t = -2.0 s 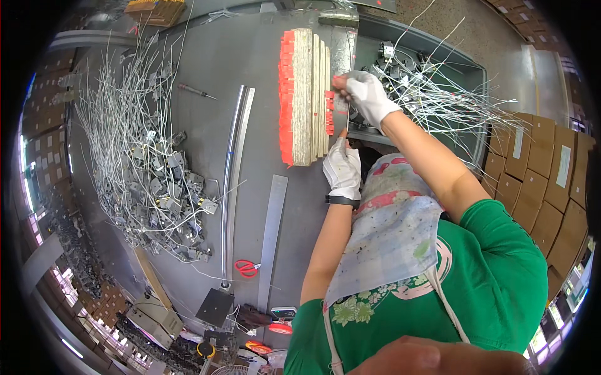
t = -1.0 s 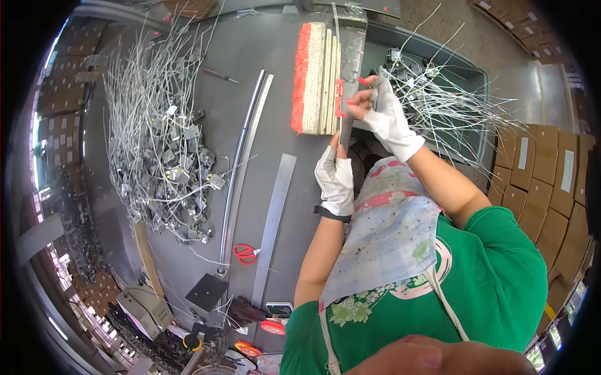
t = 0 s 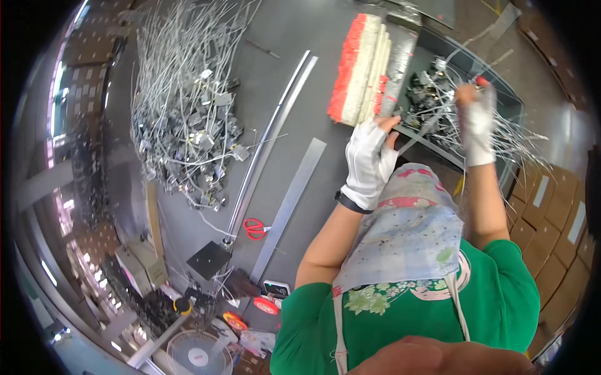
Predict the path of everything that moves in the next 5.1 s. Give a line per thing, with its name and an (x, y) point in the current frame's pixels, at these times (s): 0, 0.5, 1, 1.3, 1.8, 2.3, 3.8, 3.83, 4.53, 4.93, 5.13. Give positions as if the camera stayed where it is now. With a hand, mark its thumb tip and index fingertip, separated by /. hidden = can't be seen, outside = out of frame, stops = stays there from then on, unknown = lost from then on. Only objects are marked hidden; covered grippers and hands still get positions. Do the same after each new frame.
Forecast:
metal thermostat with long white wire: hidden hidden (263, 172) (323, 174) (393, 133) (384, 125) (379, 137) (380, 139) hidden hidden hidden
metal thermostat with long white wire: hidden hidden (355, 135) (355, 135) (355, 135) (355, 135) (355, 135) (355, 135) (379, 120) (390, 138) (393, 147)
left hand: (389, 138)/(392, 120) (232, 172)/(219, 169) (275, 190)/(288, 192) (329, 201)/(331, 195) (370, 174)/(372, 161) (368, 172)/(366, 162) (355, 184)/(357, 174) (355, 184)/(358, 175) (348, 157)/(343, 142) (352, 155)/(349, 142) (372, 180)/(372, 161)
right hand: (462, 93)/(473, 80) (504, 113)/(505, 114) (337, 177)/(334, 164) (313, 124)/(303, 109) (417, 74)/(412, 71) (399, 74)/(392, 72) (397, 107)/(387, 101) (399, 107)/(388, 102) (520, 105)/(520, 106) (419, 121)/(414, 127) (425, 109)/(420, 109)

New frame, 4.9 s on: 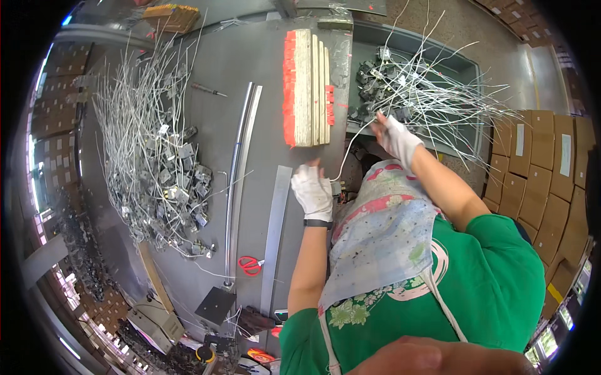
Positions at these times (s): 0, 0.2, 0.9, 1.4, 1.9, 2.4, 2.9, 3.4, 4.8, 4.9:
metal thermostat with long white wire: (351, 143) (356, 151) (344, 151) (341, 125) (344, 127) (344, 135) (337, 137) (337, 149) hidden hidden
small red tape strip: hidden hidden hidden hidden (341, 110) (340, 110) (340, 113) (339, 130) hidden hidden
left hand: (319, 171)/(312, 160) (344, 190)/(340, 172) (323, 185)/(318, 174) (337, 165)/(335, 155) (340, 162)/(337, 153) (341, 166)/(339, 157) (335, 176)/(334, 164) (333, 199)/(332, 185) (237, 221)/(223, 219) (211, 216)/(199, 217)
right hand: (375, 118)/(373, 125) (377, 104)/(373, 105) (366, 112)/(362, 114) (342, 73)/(335, 75) (354, 109)/(354, 109) (346, 108)/(347, 114) (346, 106)/(345, 112) (350, 128)/(352, 126) (463, 84)/(462, 88) (446, 82)/(446, 86)

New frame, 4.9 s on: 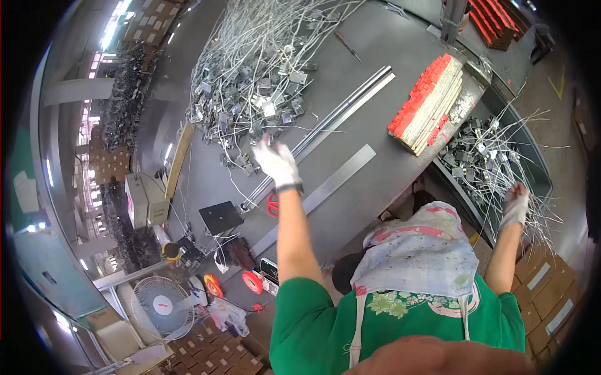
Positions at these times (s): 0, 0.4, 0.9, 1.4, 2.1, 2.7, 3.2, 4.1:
metal thermostat with long white wire: hidden (264, 125) (313, 191) (409, 164) (443, 145) (436, 150) (437, 156) hidden
left hand: (277, 144)/(266, 137) (266, 133)/(265, 129) (320, 236)/(316, 225) (387, 183)/(389, 173) (429, 164)/(433, 153) (425, 164)/(429, 154) (416, 172)/(423, 159) (281, 119)/(266, 106)
right hand: (521, 181)/(519, 184) (463, 175)/(469, 167) (307, 168)/(308, 157) (446, 124)/(437, 118) (458, 111)/(451, 113) (445, 144)/(441, 148) (449, 147)/(442, 143) (528, 181)/(525, 183)

